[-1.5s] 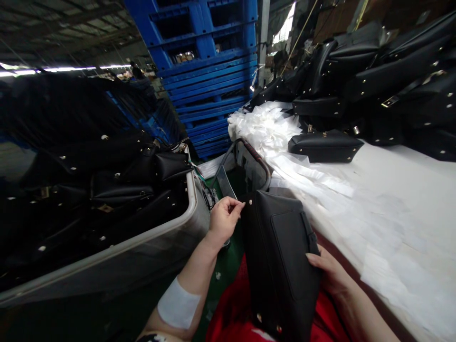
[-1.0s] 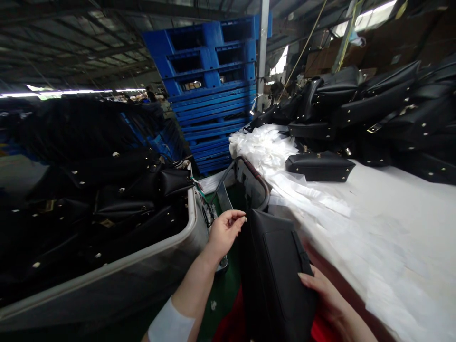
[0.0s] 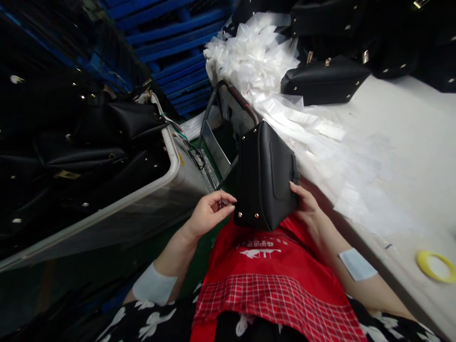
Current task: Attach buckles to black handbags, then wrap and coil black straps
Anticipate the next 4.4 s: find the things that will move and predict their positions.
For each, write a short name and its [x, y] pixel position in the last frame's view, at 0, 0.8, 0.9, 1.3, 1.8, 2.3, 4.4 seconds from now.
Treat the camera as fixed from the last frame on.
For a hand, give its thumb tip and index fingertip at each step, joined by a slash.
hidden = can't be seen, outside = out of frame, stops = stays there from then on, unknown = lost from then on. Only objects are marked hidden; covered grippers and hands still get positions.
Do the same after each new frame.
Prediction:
black handbag with gold fittings: [265, 177] [256, 183] [250, 197] [254, 210] [252, 211] [252, 213] hidden
left hand: [234, 206]/[235, 201] [196, 186]/[190, 180] [195, 185]/[191, 176] [203, 183]/[204, 182] [216, 184]/[217, 185] [210, 184]/[210, 180] unknown
right hand: [287, 186]/[279, 184] [273, 208]/[274, 209] [270, 214]/[270, 215] [267, 222]/[259, 213] [264, 223]/[256, 213] [267, 221]/[268, 224] [361, 142]/[354, 143]

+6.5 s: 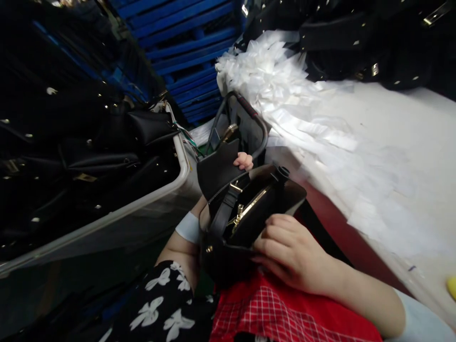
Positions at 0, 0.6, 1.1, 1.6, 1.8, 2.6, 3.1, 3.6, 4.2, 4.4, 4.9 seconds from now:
black handbag with gold fittings: [246, 219] [247, 189] [279, 217] [286, 215] [295, 225] [291, 225] [283, 219] [280, 219] [283, 225] [284, 222] [284, 221]
left hand: [231, 148]/[238, 163] [206, 138]/[226, 162] [269, 224]/[265, 237] [255, 229]/[242, 221] [250, 229]/[242, 222] [250, 214]/[240, 216] [245, 210]/[236, 213] [243, 210]/[234, 213] [246, 213]/[239, 220] [248, 214]/[241, 220] [249, 222]/[244, 226]
right hand: [256, 258]/[252, 248] [267, 194]/[258, 193] [263, 208]/[254, 206] [257, 231]/[258, 224] [256, 227]/[255, 223] [255, 221]/[254, 221] [258, 219]/[255, 220] [257, 213]/[263, 221] [254, 212]/[256, 211] [257, 210]/[260, 211] [259, 213]/[259, 209]

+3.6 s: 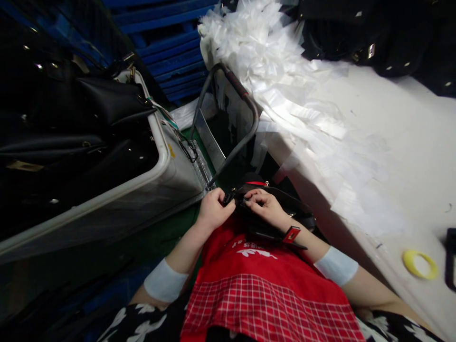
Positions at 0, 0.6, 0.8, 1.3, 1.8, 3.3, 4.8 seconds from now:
black handbag with gold fittings: [269, 211] [271, 215] [272, 212] [272, 211] [273, 212] [274, 205] [280, 208]
left hand: [231, 201]/[221, 205] [234, 204]/[227, 212] [236, 204]/[229, 212] [237, 213]/[232, 217] [240, 208]/[233, 214] [256, 196]/[257, 198] [264, 194]/[256, 210]
right hand: [246, 204]/[251, 211] [242, 202]/[245, 201] [245, 200]/[248, 201] [247, 202]/[247, 198] [250, 196]/[249, 195] [268, 212]/[261, 215] [262, 235]/[259, 234]

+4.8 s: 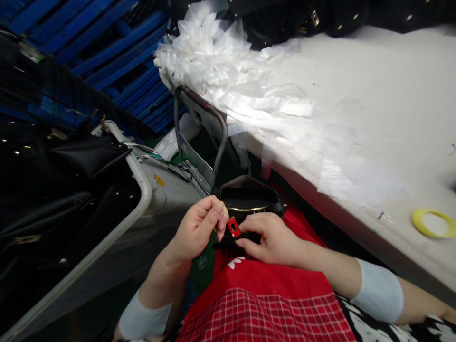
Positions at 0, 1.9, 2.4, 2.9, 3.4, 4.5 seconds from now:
black handbag with gold fittings: [249, 211] [229, 208] [248, 204] [228, 203] [231, 204] [234, 199]
left hand: [220, 205]/[218, 223] [160, 196]/[169, 192] [170, 202]/[180, 198] [203, 202]/[208, 202] [208, 203]/[211, 204] [207, 202]/[212, 200]
right hand: [240, 244]/[239, 243] [250, 207]/[251, 205] [260, 187]/[261, 186] [223, 239]/[232, 239] [224, 243]/[232, 235] [268, 198]/[267, 195]

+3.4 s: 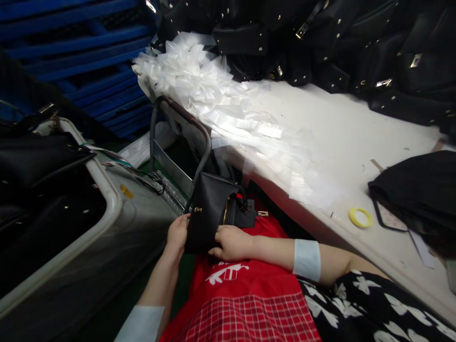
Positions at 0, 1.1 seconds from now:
right hand: [209, 255]/[216, 246] [249, 206]/[247, 205]

